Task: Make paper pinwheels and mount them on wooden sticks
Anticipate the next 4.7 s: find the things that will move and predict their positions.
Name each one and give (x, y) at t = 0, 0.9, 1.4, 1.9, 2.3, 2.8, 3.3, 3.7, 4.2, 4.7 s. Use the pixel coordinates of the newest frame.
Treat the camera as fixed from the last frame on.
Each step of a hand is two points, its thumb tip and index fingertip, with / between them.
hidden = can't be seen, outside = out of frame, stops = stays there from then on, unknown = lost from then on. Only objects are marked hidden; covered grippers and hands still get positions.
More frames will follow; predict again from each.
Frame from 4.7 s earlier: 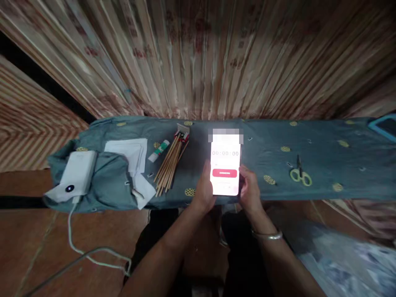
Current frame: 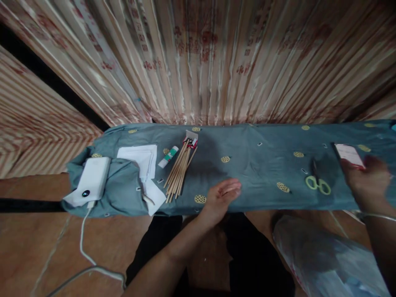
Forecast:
white paper square: hidden hidden hidden hidden hidden (140, 160) (139, 160) (141, 161) (142, 164) (154, 152)
left hand: (244, 191)/(240, 182) (198, 194)/(204, 197) (150, 208)/(157, 207) (156, 200)/(156, 205) (145, 182)/(144, 172) (142, 174)/(147, 174) (145, 172)/(146, 175) (146, 174)/(150, 175) (150, 171)/(150, 173) (153, 164)/(156, 162)

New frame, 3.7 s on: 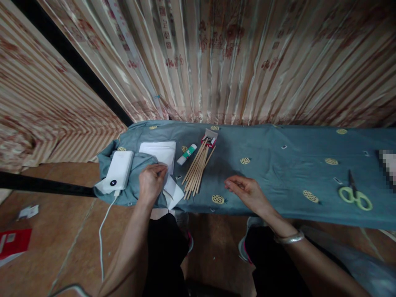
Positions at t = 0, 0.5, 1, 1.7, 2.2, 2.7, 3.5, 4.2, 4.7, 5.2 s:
white paper square: (161, 156) (163, 159) (176, 148) (246, 178) (252, 177) (251, 178) (248, 180) (247, 180) (251, 181) (252, 181)
left hand: (166, 169)/(168, 170) (170, 167)/(169, 168) (175, 160)/(177, 158) (248, 197)/(250, 189) (241, 180)/(243, 176) (242, 184)/(243, 172) (254, 211)/(259, 193) (255, 212)/(257, 194) (242, 209)/(245, 194) (233, 207)/(237, 197)
right hand: (226, 183)/(224, 186) (232, 184)/(230, 187) (237, 182)/(233, 184) (255, 194)/(248, 193) (260, 183)/(256, 179) (260, 181)/(256, 176) (258, 179)/(258, 173) (256, 179)/(257, 172) (272, 185)/(274, 174) (271, 182)/(264, 177)

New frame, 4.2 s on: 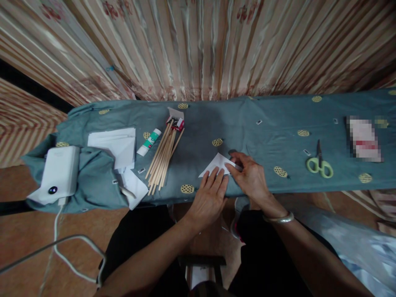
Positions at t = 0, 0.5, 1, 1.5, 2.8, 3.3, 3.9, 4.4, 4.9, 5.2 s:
white paper square: (218, 165) (222, 166) (221, 167) (224, 155) (214, 172) (214, 173) (213, 171) (213, 171) (214, 171) (216, 173)
left hand: (226, 197)/(228, 178) (213, 196)/(216, 180) (203, 197)/(207, 185) (203, 188)/(206, 166) (205, 185)/(207, 184) (207, 189)/(212, 173) (217, 199)/(219, 179) (219, 200)/(218, 179) (219, 201)/(218, 179) (209, 201)/(212, 183)
right hand: (227, 163)/(229, 154) (242, 168)/(245, 155) (240, 165)/(235, 160) (230, 168)/(230, 168) (229, 177)/(227, 175) (224, 171)/(223, 165) (222, 169)/(221, 164) (222, 168)/(221, 164) (219, 174)/(221, 161) (231, 173)/(231, 159)

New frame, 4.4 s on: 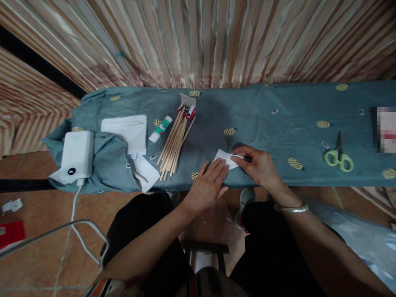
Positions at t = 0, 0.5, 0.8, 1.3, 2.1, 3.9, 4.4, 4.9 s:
white paper square: (223, 159) (225, 159) (227, 162) (225, 162) (219, 157) (231, 134) (236, 138) (237, 138)
green-handled scissors: (339, 154) (339, 154) (339, 154) (339, 154) (339, 154) hidden (278, 138) (274, 134)
left hand: (229, 188)/(229, 167) (228, 189)/(228, 168) (218, 189)/(222, 171) (204, 192)/(209, 178) (202, 173)/(202, 157) (224, 142)/(221, 140) (225, 142)/(222, 141) (233, 137)/(227, 139)
right hand: (233, 157)/(232, 153) (231, 162)/(232, 150) (242, 162)/(243, 148) (252, 159)/(243, 152) (239, 162)/(236, 161) unknown

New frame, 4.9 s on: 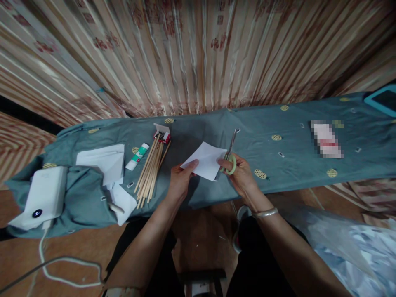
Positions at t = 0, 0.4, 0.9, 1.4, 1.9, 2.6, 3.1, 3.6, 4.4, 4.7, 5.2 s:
white paper square: (205, 161) (204, 162) (192, 153) (178, 148) (182, 148) (185, 148) (184, 149) (186, 151) (188, 152) stops
green-handled scissors: (230, 157) (231, 160) (222, 176) (201, 194) (199, 193) (200, 192) stops
left hand: (200, 161)/(197, 162) (201, 161)/(197, 164) (188, 155)/(185, 153) (173, 151)/(169, 148) (177, 152)/(175, 151) (179, 154)/(177, 151) (178, 153)/(175, 153) (181, 155)/(179, 155) (183, 156)/(181, 157) stops
right hand: (217, 162)/(222, 161) (216, 164)/(221, 160) (216, 175)/(211, 173) (198, 201)/(193, 192) (196, 200)/(193, 192) (197, 198)/(193, 192) stops

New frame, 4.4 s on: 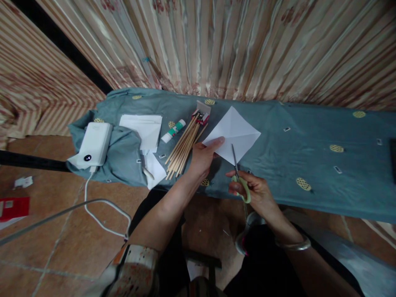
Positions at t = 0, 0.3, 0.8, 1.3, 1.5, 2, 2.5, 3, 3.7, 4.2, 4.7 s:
white paper square: (233, 135) (234, 137) (235, 138) (234, 138) (235, 138) (234, 137) (233, 138) (222, 132) (252, 151) (239, 147) (220, 131)
green-handled scissors: (238, 177) (238, 177) (238, 176) (239, 177) (238, 177) (238, 177) (238, 178) (263, 176) (276, 163) (259, 159) (242, 182)
left hand: (227, 137)/(222, 139) (228, 138)/(224, 140) (229, 139)/(224, 141) (229, 140)/(224, 141) (229, 140)/(224, 142) (229, 140)/(224, 141) (227, 139)/(223, 140) (217, 134)/(213, 130) (250, 159)/(248, 155) (240, 156)/(235, 152) (224, 136)/(216, 125)
right hand: (229, 183)/(227, 178) (230, 183)/(227, 178) (229, 183)/(227, 177) (229, 183)/(227, 178) (229, 183)/(227, 178) (229, 183)/(228, 178) (228, 185)/(226, 180) (252, 181)/(249, 175) (256, 165)/(265, 159) (242, 160)/(248, 155) (233, 186)/(228, 181)

